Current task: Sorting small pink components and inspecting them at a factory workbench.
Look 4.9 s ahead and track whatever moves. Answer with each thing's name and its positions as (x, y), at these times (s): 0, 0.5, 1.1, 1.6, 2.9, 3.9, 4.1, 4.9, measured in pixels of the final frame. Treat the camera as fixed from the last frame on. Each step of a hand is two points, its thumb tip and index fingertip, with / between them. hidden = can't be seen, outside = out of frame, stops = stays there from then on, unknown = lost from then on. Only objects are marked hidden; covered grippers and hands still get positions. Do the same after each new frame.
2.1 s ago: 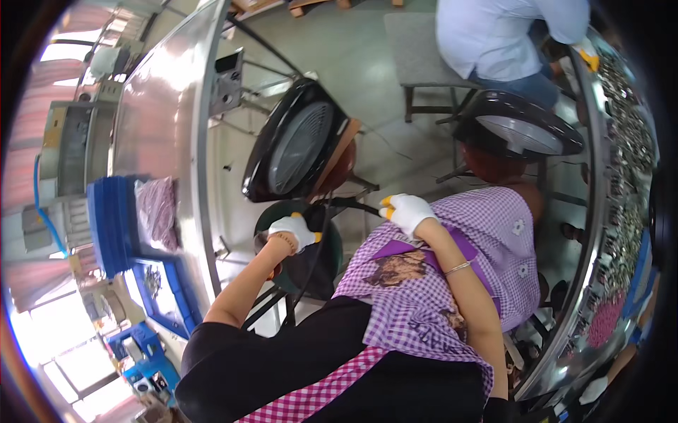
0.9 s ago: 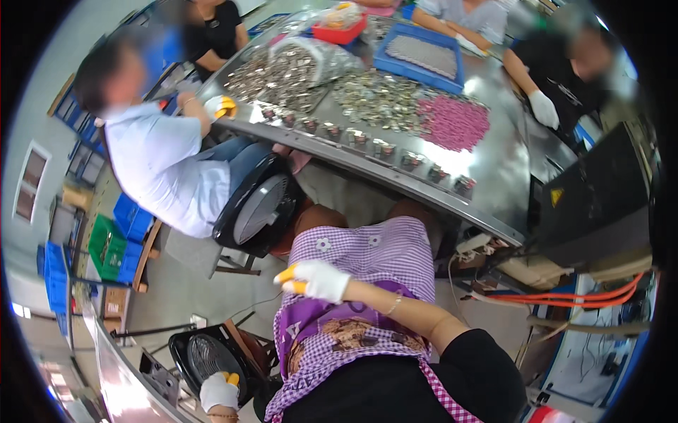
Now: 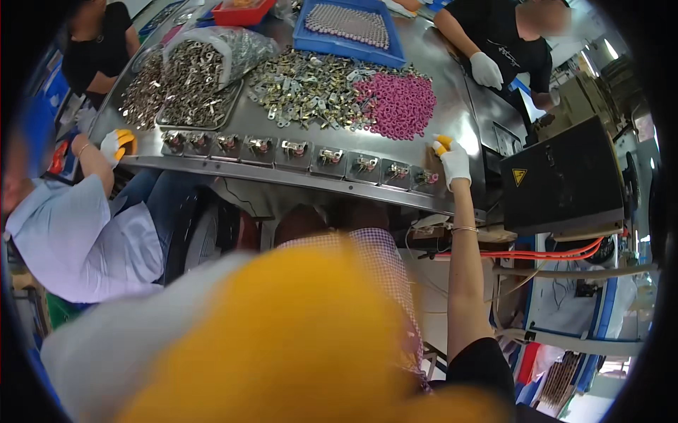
square metal assembly jig: (425, 180) (425, 180) (425, 180) (425, 180) (423, 181) (426, 181) (426, 182) (454, 151)
left hand: (263, 366)/(203, 291) (337, 161)/(324, 151) (305, 134)/(295, 132) (297, 125)/(290, 121) (403, 145)/(407, 142) (409, 207)/(394, 200) (412, 180)/(400, 177) (348, 132)/(339, 125)
right hand: (435, 141)/(434, 136) (440, 161)/(438, 154) (450, 180)/(446, 171) (448, 186)/(447, 176) (423, 184)/(421, 175) (423, 184)/(422, 174) (422, 184)/(423, 171) (448, 163)/(455, 151)

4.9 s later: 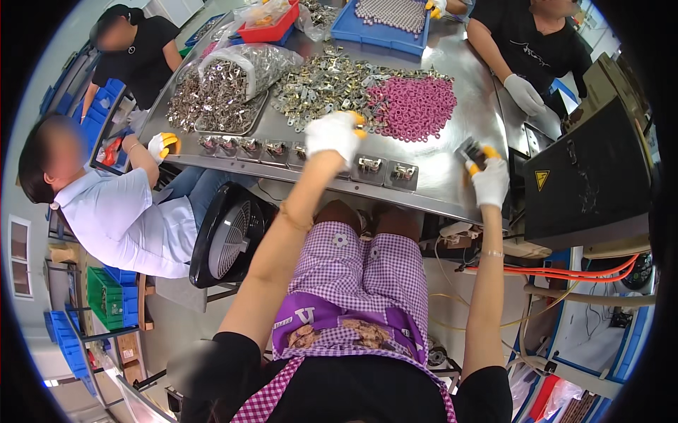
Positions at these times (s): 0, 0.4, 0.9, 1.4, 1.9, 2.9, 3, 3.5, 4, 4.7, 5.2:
square metal assembly jig: (472, 153) (482, 138) (484, 139) (481, 138) (482, 139) hidden hidden hidden hidden hidden hidden
square metal assembly jig: (403, 174) (403, 174) (403, 174) (403, 174) (403, 174) (403, 174) (403, 174) (435, 180) (436, 178) (478, 144) (481, 143)
left hand: (360, 135)/(353, 129) (330, 132)/(319, 131) (286, 115)/(286, 109) (203, 123)/(201, 113) (214, 122)/(212, 112) (367, 147)/(368, 135) (389, 167)/(388, 154) (412, 199)/(403, 189) (414, 169)/(410, 165) (339, 128)/(339, 121) (335, 128)/(334, 128)
right hand: (469, 167)/(477, 154) (479, 146)/(491, 141) (481, 144)/(492, 139) (478, 147)/(490, 144) (479, 144)/(490, 142) (458, 158)/(459, 151) (454, 167)/(457, 158) (435, 185)/(432, 178) (432, 189)/(432, 176) (477, 159)/(485, 149) (478, 149)/(488, 141)

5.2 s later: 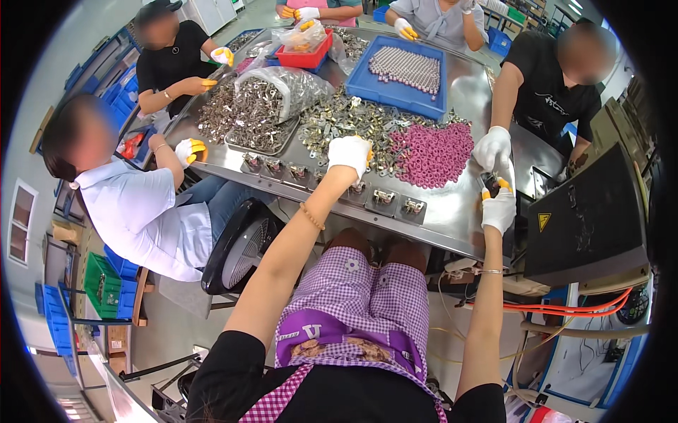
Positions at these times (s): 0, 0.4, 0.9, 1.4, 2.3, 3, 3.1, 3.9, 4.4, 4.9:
square metal assembly jig: (492, 185) (494, 183) (520, 174) hidden hidden hidden hidden hidden hidden hidden
square metal assembly jig: (413, 209) (413, 209) (413, 209) (413, 209) (421, 214) (477, 204) (490, 194) (494, 186) hidden hidden
square metal assembly jig: (383, 200) (383, 200) (383, 200) (383, 200) (383, 200) (383, 200) (383, 200) (395, 203) (439, 218) (439, 218)
square metal assembly jig: (356, 191) (356, 191) (356, 191) (356, 191) (356, 191) (356, 191) (356, 191) (366, 192) (413, 208) (413, 208)
square metal assembly jig: (326, 181) (326, 181) (326, 181) (326, 181) (326, 181) (326, 181) (326, 181) (330, 182) (391, 202) (391, 202)
square metal assembly jig: (299, 173) (299, 173) (299, 173) (299, 173) (299, 173) (299, 173) (299, 173) (309, 177) (353, 190) (353, 190)
square metal assembly jig: (274, 167) (274, 167) (274, 167) (274, 167) (274, 167) (274, 167) (274, 167) (280, 170) (330, 184) (330, 184)
square metal assembly jig: (252, 162) (252, 162) (252, 162) (252, 162) (252, 162) (252, 162) (252, 162) (263, 164) (301, 175) (301, 175)
left hand: (360, 160)/(358, 160) (360, 155)/(358, 151) (377, 143)/(373, 139) (389, 178)/(387, 173) (413, 199)/(407, 194) (257, 153)/(245, 146) (244, 153)/(232, 149) (254, 156)/(246, 156) (301, 159)/(295, 151) (326, 165)/(323, 159)
right hand: (489, 191)/(498, 183) (489, 188)/(499, 189) (457, 183)/(460, 180) (429, 203)/(433, 198) (419, 219)/(422, 202) (472, 214)/(483, 199) (485, 203)/(497, 192) (489, 192)/(501, 189) (494, 187)/(502, 187) (463, 189)/(464, 185)

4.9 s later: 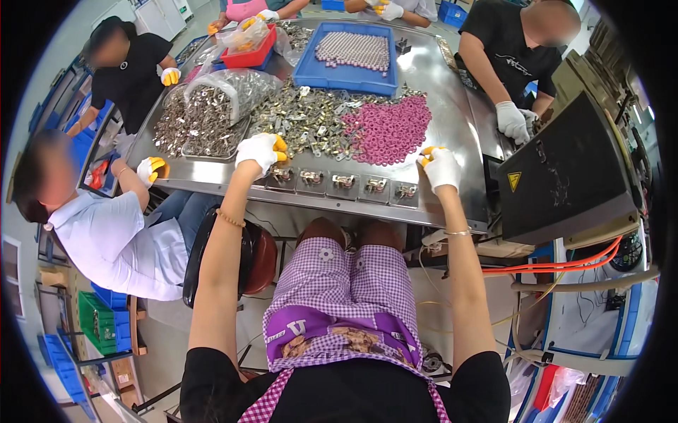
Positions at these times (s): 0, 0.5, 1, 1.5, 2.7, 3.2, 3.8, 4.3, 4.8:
square metal assembly jig: (405, 194) (405, 194) (406, 192) (404, 192) (406, 192) (414, 201) (459, 155) (459, 151) (463, 146)
square metal assembly jig: (374, 188) (374, 188) (374, 188) (374, 188) (374, 188) (374, 188) (377, 187) (384, 188) (408, 194)
square metal assembly jig: (342, 184) (342, 184) (342, 184) (342, 184) (342, 184) (342, 184) (340, 185) (350, 186) (378, 189)
square metal assembly jig: (311, 181) (311, 181) (311, 181) (311, 181) (311, 181) (311, 181) (316, 179) (324, 180) (347, 185)
square metal assembly jig: (281, 178) (281, 178) (281, 178) (281, 178) (281, 178) (281, 178) (282, 177) (291, 177) (315, 181)
square metal assembly jig: (258, 173) (258, 173) (258, 173) (258, 173) (258, 173) (259, 173) (259, 173) (266, 174) (272, 175)
left hand: (283, 159)/(280, 153) (283, 143)/(278, 142) (296, 127)/(290, 127) (303, 124)/(297, 122) (382, 165)/(378, 162) (400, 186)/(395, 179) (242, 160)/(231, 160) (252, 163)/(248, 165) (308, 150)/(297, 151)
right hand: (427, 161)/(428, 157) (425, 181)/(427, 174) (413, 196)/(410, 188) (410, 194)/(409, 187) (410, 193)/(411, 183) (410, 208)/(414, 188) (456, 165)/(466, 159) (456, 157)/(468, 154) (458, 154)/(471, 151)

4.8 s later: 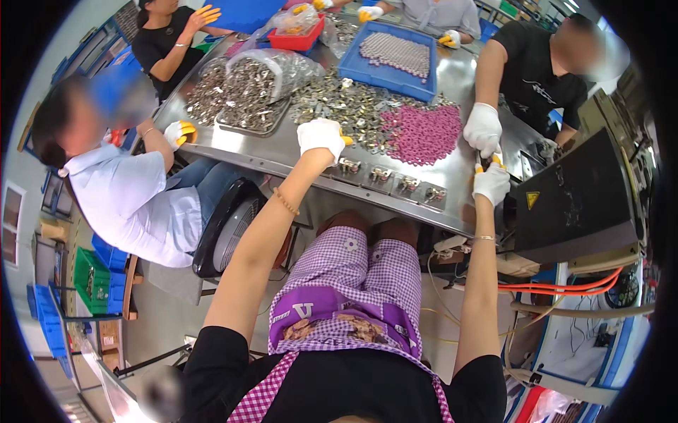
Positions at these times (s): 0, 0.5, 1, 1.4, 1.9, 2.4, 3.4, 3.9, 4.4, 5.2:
square metal assembly jig: (308, 157) (316, 160) (325, 162) stops
left hand: (344, 139)/(332, 138) (340, 144)/(330, 142) (332, 138)/(325, 136) (335, 144)/(323, 142) (286, 144)/(278, 138) (281, 154)/(274, 144) (278, 153)/(270, 144) (285, 137)/(284, 128) (413, 182)/(412, 176) (432, 185)/(431, 178)
right hand: (481, 167)/(493, 167) (448, 162)/(449, 157) (457, 167)/(457, 164) (459, 185)/(463, 184) (467, 200)/(471, 200) (465, 214)/(469, 214) (461, 209)/(465, 208) (459, 200)/(462, 197) (444, 196)/(446, 189) (439, 208)/(444, 190)

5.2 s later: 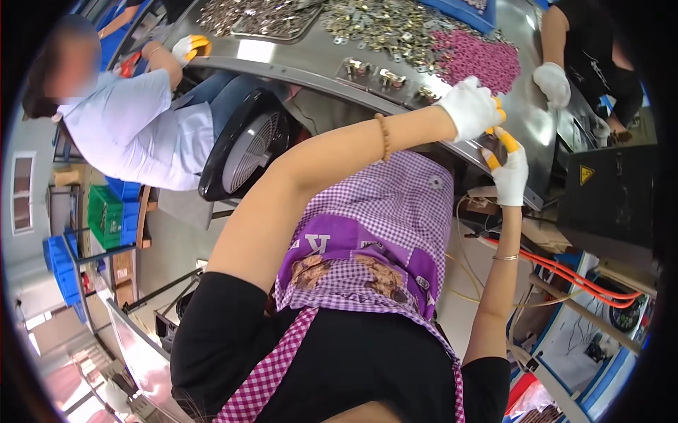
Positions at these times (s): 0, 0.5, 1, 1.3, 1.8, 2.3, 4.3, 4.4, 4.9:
square metal assembly jig: (492, 145) (532, 126) (531, 124) (539, 123) hidden hidden hidden hidden hidden
square metal assembly jig: (463, 122) (463, 122) (463, 122) (463, 122) (463, 122) (463, 122) (532, 125) (535, 122) (533, 120)
square metal assembly jig: (427, 96) (427, 96) (427, 96) (427, 96) (427, 96) (427, 96) (427, 96) (447, 114) (475, 133)
square metal assembly jig: (392, 81) (392, 81) (392, 81) (392, 81) (392, 81) (392, 81) (392, 81) (413, 98) (444, 115)
square metal assembly jig: (356, 70) (356, 70) (356, 70) (356, 70) (356, 70) (356, 70) (356, 70) (380, 83) (412, 99)
left hand: (485, 123)/(485, 115) (352, 32)/(337, 23) (347, 55)/(339, 56) (353, 59)/(350, 58) (364, 45)/(366, 40) (341, 42)/(337, 38) (380, 60)/(366, 52) (366, 68)/(355, 64) (391, 59)/(390, 55)
right hand: (487, 151)/(495, 132) (528, 135)/(540, 137) (529, 126)/(541, 130) (533, 127)/(544, 127) (503, 109)/(502, 101) (494, 111)/(495, 108) (520, 136)/(532, 126) (529, 131)/(541, 126) (532, 125)/(545, 123)

